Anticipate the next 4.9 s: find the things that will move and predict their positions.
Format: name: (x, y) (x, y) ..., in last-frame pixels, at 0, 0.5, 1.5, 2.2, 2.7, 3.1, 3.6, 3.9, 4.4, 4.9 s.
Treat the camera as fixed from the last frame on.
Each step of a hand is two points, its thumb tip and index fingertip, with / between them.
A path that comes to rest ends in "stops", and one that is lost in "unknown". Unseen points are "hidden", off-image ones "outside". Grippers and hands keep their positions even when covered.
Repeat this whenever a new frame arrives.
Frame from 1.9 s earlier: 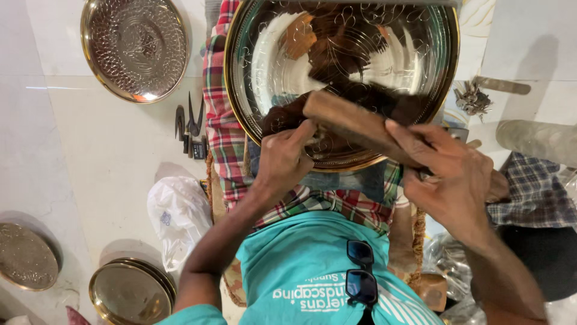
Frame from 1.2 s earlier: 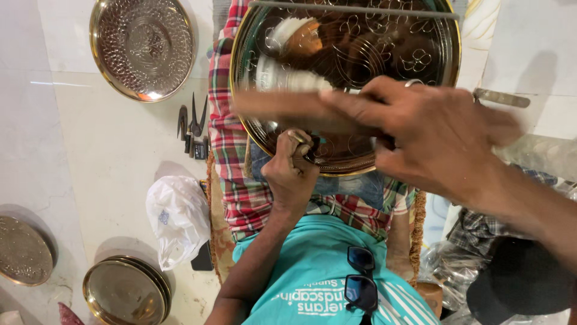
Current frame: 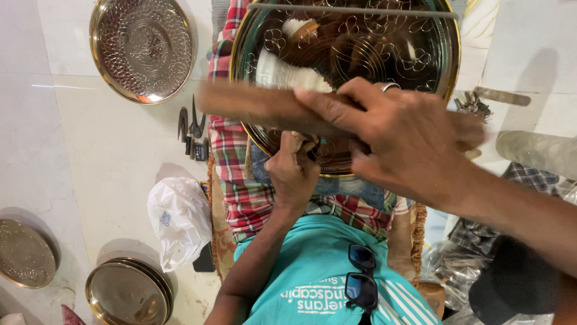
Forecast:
wooden striking stick: (343, 115) (433, 92) (380, 171) (398, 179) (406, 116) (354, 100) (357, 92) (364, 116) (410, 169) (419, 159)
small metal engraving chisel: (305, 144) (297, 134) (345, 136) (349, 140) (325, 126) (312, 128) (319, 128) (329, 130) (344, 143) (287, 115)
left hand: (303, 153)/(303, 137) (309, 139)/(304, 123) (320, 129)/(360, 129) (321, 130)/(362, 136) (312, 145)/(327, 119) (309, 144)/(310, 118) (309, 145)/(320, 116) (312, 149)/(331, 122) (320, 145)/(358, 132) (293, 111)/(304, 102)
right hand: (348, 135)/(305, 111) (376, 148)/(401, 123) (374, 209)/(398, 176) (383, 202)/(404, 177) (412, 161)/(427, 106) (382, 143)/(366, 74) (379, 147)/(384, 86) (388, 167)/(381, 117) (392, 194)/(421, 164) (385, 185)/(395, 181)

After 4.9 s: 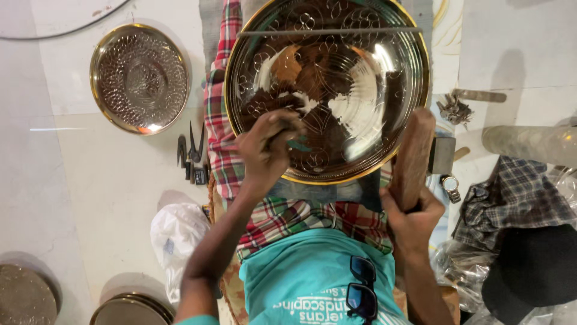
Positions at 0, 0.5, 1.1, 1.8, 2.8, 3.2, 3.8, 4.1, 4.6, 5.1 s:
wooden striking stick: (412, 162) (483, 75) (452, 130) (349, 136) (380, 140) (389, 147) (387, 167) (410, 186) (428, 169) (379, 158)
small metal engraving chisel: (281, 132) (250, 118) (265, 106) (312, 154) (307, 179) (321, 162) (339, 160) (342, 166) (341, 162) (326, 161)
left hand: (286, 127)/(296, 118) (262, 121)/(253, 111) (281, 116)/(276, 99) (311, 162)/(311, 142) (311, 174)/(312, 159) (312, 171)/(326, 149) (324, 170)/(347, 154) (319, 168)/(350, 159) (339, 183)/(344, 163) (306, 176)/(330, 150)
right hand: (383, 191)/(392, 186) (424, 113)/(454, 98) (402, 155)/(419, 147) (379, 170)/(364, 120) (384, 155)/(329, 134) (393, 157)/(372, 112) (391, 209)/(404, 164) (391, 220)/(414, 183) (400, 202)/(415, 171) (392, 187)/(390, 139)

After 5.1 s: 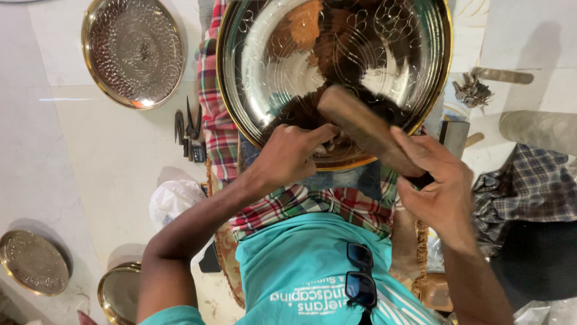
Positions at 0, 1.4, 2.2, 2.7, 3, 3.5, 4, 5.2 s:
wooden striking stick: (383, 143) (399, 168) (375, 106) (359, 105) (361, 110) (363, 113) (370, 113) (353, 100)
small metal engraving chisel: (328, 143) (338, 145) (296, 139) (294, 141) (296, 148) (299, 149) (303, 148) (308, 134)
left hand: (307, 157)/(332, 131) (335, 166)/(343, 143) (297, 154)/(291, 123) (293, 150)/(290, 134) (297, 152)/(285, 124) (304, 155)/(305, 135) (303, 155)/(307, 132) (302, 148)/(309, 126)
right hand: (395, 174)/(396, 122) (397, 197)/(418, 165) (380, 131)/(339, 81) (359, 128)/(311, 89) (349, 133)/(297, 98) (348, 131)/(306, 92) (364, 119)/(313, 92) (364, 125)/(330, 67)

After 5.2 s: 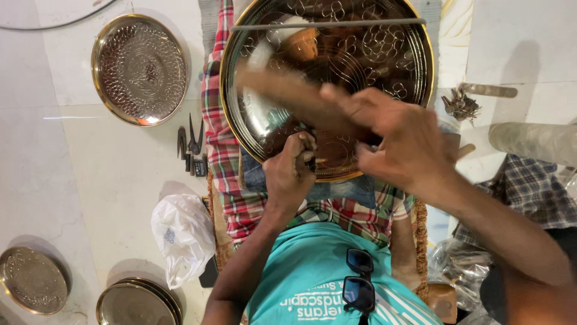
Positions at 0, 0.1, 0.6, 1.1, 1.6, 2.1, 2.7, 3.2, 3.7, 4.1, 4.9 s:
wooden striking stick: (347, 115) (361, 126) (385, 114) (389, 170) (417, 177) (379, 140) (375, 131) (346, 102) (363, 115) (383, 115) (388, 121)
small metal engraving chisel: (307, 147) (310, 151) (327, 145) (337, 148) (339, 158) (327, 144) (306, 154) (299, 133) (306, 131) (308, 145) (314, 143)
left hand: (301, 161)/(307, 140) (304, 161)/(310, 139) (311, 160)/(330, 140) (306, 146)/(343, 141) (317, 153)/(348, 152) (310, 159)/(325, 137) (309, 161)/(308, 143) (305, 137)/(309, 128) (304, 138)/(305, 120) (305, 139)/(305, 123) (308, 140)/(315, 120)
right hand: (358, 138)/(325, 85) (374, 148)/(335, 104) (386, 169)/(385, 120) (371, 205)/(400, 168) (389, 204)/(408, 177) (391, 173)/(383, 128) (380, 153)/(341, 113) (361, 142)/(354, 83) (365, 138)/(337, 90) (373, 137)/(332, 106) (375, 137)/(345, 106)

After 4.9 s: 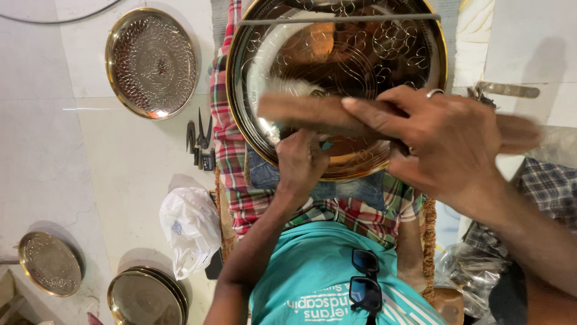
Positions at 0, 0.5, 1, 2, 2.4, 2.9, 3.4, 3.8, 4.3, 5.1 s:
wooden striking stick: (397, 121) (399, 135) (388, 156) (409, 123) (413, 115) (393, 111) (394, 137) (415, 124) (415, 116) (380, 119)
small metal engraving chisel: (321, 141) (346, 130) (344, 136) (319, 135) (315, 141) (314, 138) (338, 125) (344, 127) (312, 136) (315, 131)
left hand: (316, 138)/(323, 118) (332, 152)/(349, 123) (329, 142)/(355, 134) (314, 137)/(325, 119) (320, 145)/(320, 125) (312, 138)/(313, 127) (317, 135)/(340, 118) (316, 142)/(339, 122) (311, 145)/(304, 120) (307, 135)/(310, 113)
right hand: (383, 136)/(353, 104) (409, 180)/(419, 135) (401, 188)/(416, 155) (415, 135)/(373, 103) (400, 126)/(348, 97) (382, 139)/(334, 101) (404, 177)/(413, 132) (413, 166)/(418, 124) (419, 137)/(368, 97) (390, 149)/(364, 94)

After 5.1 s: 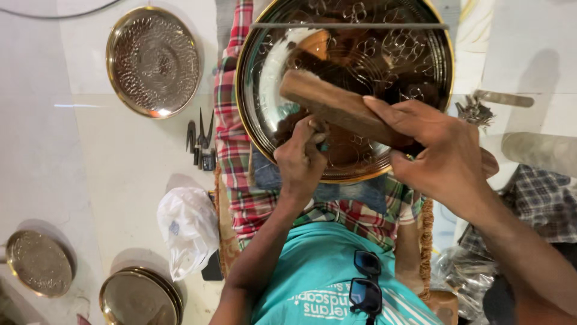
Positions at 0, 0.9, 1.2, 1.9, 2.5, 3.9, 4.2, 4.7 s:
wooden striking stick: (383, 123) (405, 166) (430, 184) (411, 145) (429, 134) (407, 146) (401, 171) (399, 202)
small metal engraving chisel: (317, 134) (334, 137) (351, 140) (336, 133) (316, 147) (345, 136) (351, 136) (362, 153)
left hand: (309, 137)/(313, 116) (318, 143)/(342, 128) (323, 143)/(357, 131) (318, 143)/(336, 120) (311, 149)/(313, 130) (332, 141)/(355, 128) (327, 142)/(360, 130) (340, 149)/(367, 152)
right hand: (393, 153)/(369, 98) (417, 199)/(432, 157) (410, 209)/(431, 175) (424, 187)/(425, 142) (432, 162)/(384, 118) (424, 184)/(428, 140) (416, 204)/(433, 165) (396, 225)/(412, 207)

